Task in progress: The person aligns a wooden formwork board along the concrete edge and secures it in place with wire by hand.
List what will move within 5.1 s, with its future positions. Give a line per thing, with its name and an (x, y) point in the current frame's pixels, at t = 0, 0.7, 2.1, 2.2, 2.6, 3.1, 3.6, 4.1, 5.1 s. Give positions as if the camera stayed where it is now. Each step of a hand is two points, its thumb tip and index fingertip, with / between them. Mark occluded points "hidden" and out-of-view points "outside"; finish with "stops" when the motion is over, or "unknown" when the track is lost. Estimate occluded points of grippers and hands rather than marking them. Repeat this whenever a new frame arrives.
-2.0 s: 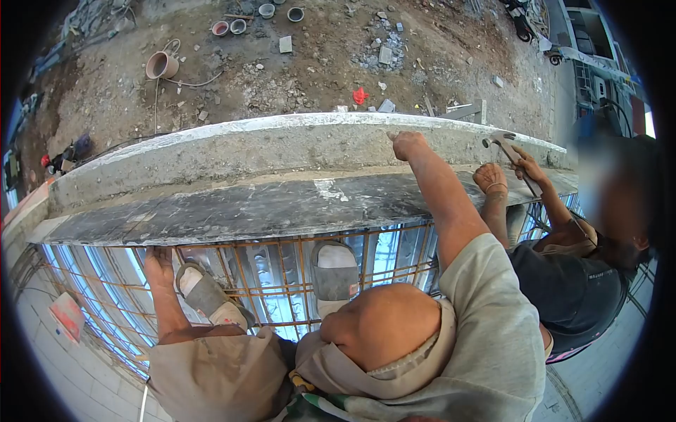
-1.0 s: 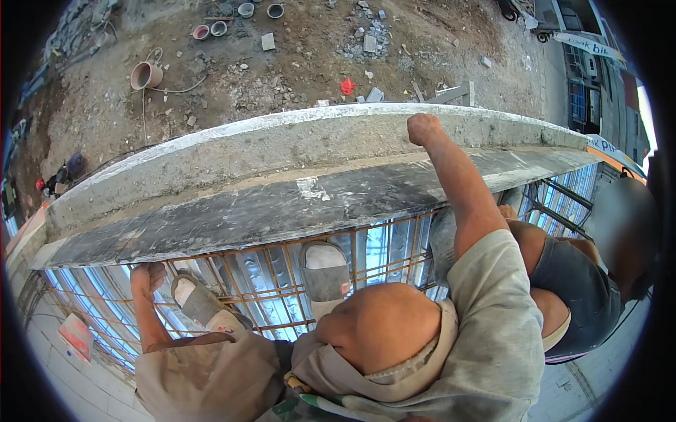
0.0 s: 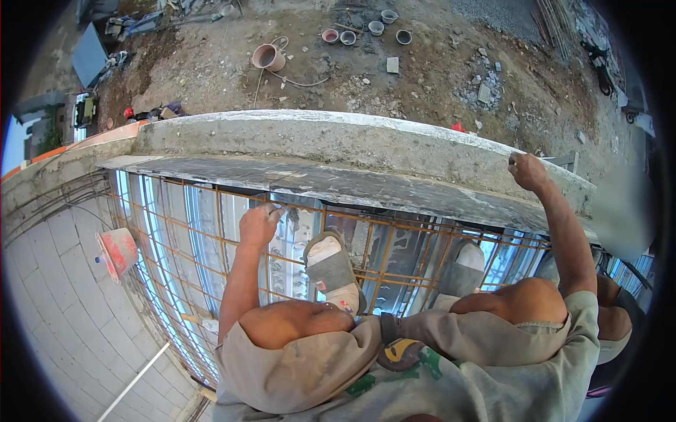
left hand: (279, 210)/(271, 212) (277, 203)/(263, 203) (285, 198)/(284, 198) (288, 198)/(289, 205) (296, 196)/(292, 205) (288, 207)/(278, 201) (285, 211)/(268, 204) (284, 211)/(283, 216) (240, 312)/(245, 312)
right hand: (512, 167)/(516, 165) (477, 180)/(480, 174) (445, 195)/(446, 184) (446, 195)/(447, 183) (447, 196)/(448, 184) (447, 197)/(448, 185) (450, 194)/(450, 191) (449, 176)/(449, 171) (342, 167)/(343, 164)

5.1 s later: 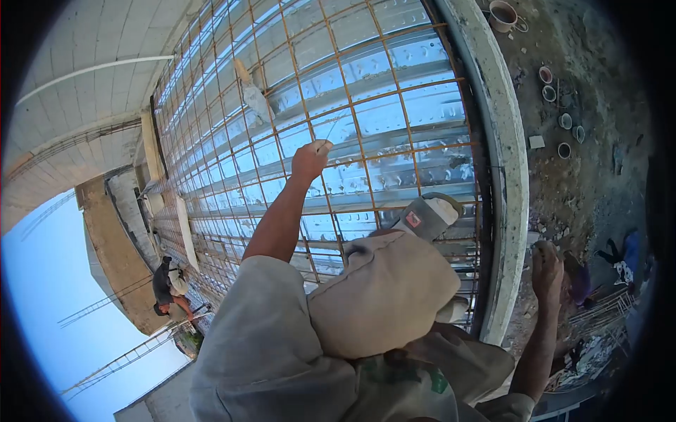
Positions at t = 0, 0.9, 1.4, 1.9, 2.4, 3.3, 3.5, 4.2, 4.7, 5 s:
thin tie wire: (332, 131) hidden hidden hidden hidden hidden hidden outside outside outside

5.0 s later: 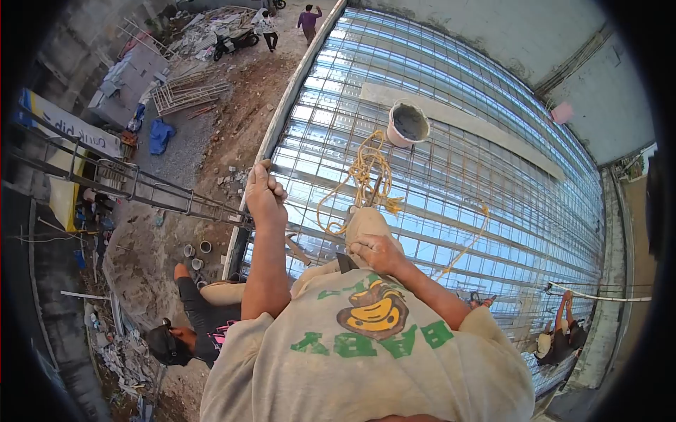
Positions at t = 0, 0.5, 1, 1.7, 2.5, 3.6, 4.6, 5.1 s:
thin tie wire: (290, 206) (281, 87) (267, 42) (235, 23) hidden hidden hidden (259, 107)
left hand: (257, 166)/(267, 162) (228, 72)/(232, 71) (215, 31)/(220, 32) (163, 47)/(165, 47) outside (330, 50)/(331, 53) (258, 95)/(259, 97) (259, 106)/(261, 109)
right hand: (354, 249)/(353, 247) (348, 102)/(350, 108) (337, 50)/(332, 50) (307, 11)/(302, 10) outside (336, 7)/(337, 11) (344, 80)/(348, 76) (260, 104)/(258, 105)

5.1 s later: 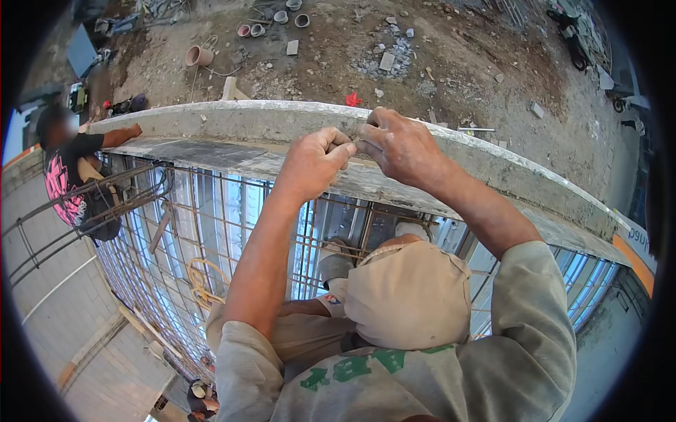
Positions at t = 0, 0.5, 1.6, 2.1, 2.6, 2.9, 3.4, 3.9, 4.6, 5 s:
thin tie wire: (354, 141) (303, 130) (264, 156) (396, 137) (413, 134) (390, 123) (374, 141) (434, 158) (342, 170) (316, 180)
left hand: (352, 146)/(347, 150) (175, 138)/(188, 152) (130, 152)/(144, 158) (285, 95)/(302, 83) (404, 128)/(411, 124) (378, 116)/(384, 113) (366, 136)/(373, 128) (347, 65)/(355, 74) (165, 106)/(176, 106) (119, 144)/(136, 150)
right hand: (367, 145)/(363, 134) (430, 106)/(434, 100) (425, 114)/(435, 128) (469, 139)/(473, 133) (413, 146)/(412, 117) (397, 147)/(398, 110) (374, 156)/(385, 133) (541, 228)/(557, 214) (599, 340)/(624, 310) (589, 330)/(608, 303)

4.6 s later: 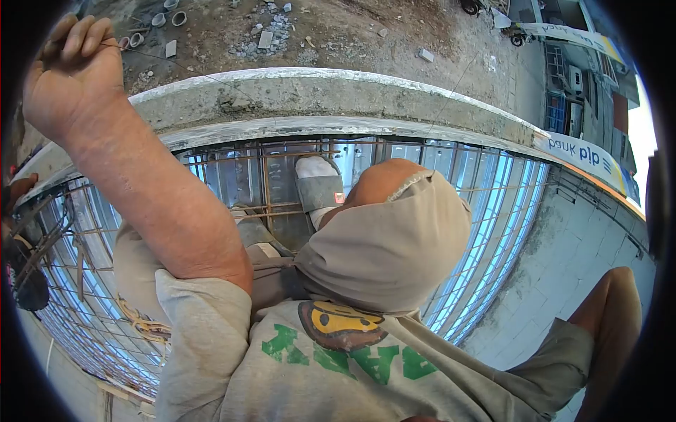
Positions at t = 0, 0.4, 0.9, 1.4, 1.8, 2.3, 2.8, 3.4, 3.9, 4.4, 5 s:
thin tie wire: (201, 76) (173, 92) (76, 141) (210, 36) (239, 71) hidden hidden hidden (461, 73) (434, 63) (352, 68)
right hand: (590, 155)/(596, 113) (569, 155)/(574, 119) (526, 49)/(520, 16) (543, 116)/(541, 93) (415, 186)/(425, 180) (464, 205)/(463, 205) (525, 245)/(519, 243) (518, 189)/(532, 184) (471, 86)/(465, 77) (449, 67)/(440, 62) (383, 73)/(377, 70)

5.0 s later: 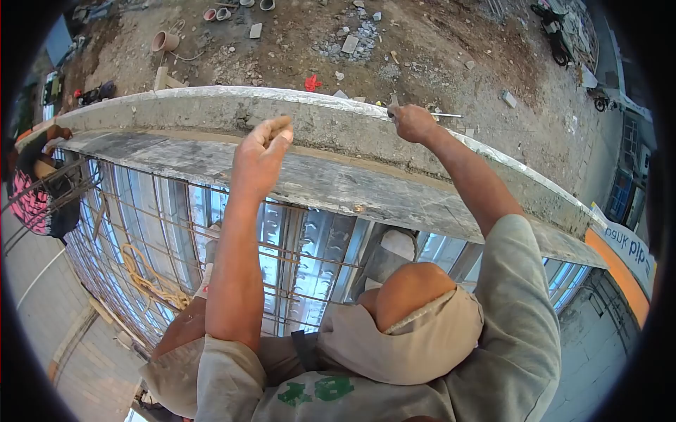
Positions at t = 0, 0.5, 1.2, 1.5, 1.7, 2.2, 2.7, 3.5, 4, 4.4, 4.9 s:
thin tie wire: (340, 116) (326, 149) (336, 149) (331, 157) (334, 160) (331, 155) (332, 143) (370, 148) (371, 146) (364, 152) (357, 148)
left hand: (287, 132)/(286, 121) (298, 161)/(295, 153) (301, 161)/(296, 156) (306, 166)/(299, 164) (310, 168)/(302, 170) (313, 168)/(300, 175) (311, 164)/(301, 169) (357, 155)/(350, 151) (351, 149)/(347, 144) (348, 151)/(355, 136) (343, 146)/(347, 133)
right hand: (400, 121)/(395, 116) (357, 145)/(349, 145) (366, 146)/(369, 143) (357, 152)/(360, 150) (361, 159)/(360, 158) (350, 145)/(353, 150) (361, 116)/(363, 117) (377, 138)/(389, 140) (387, 146)/(392, 140) (370, 158)/(372, 151) (363, 156)/(365, 154)

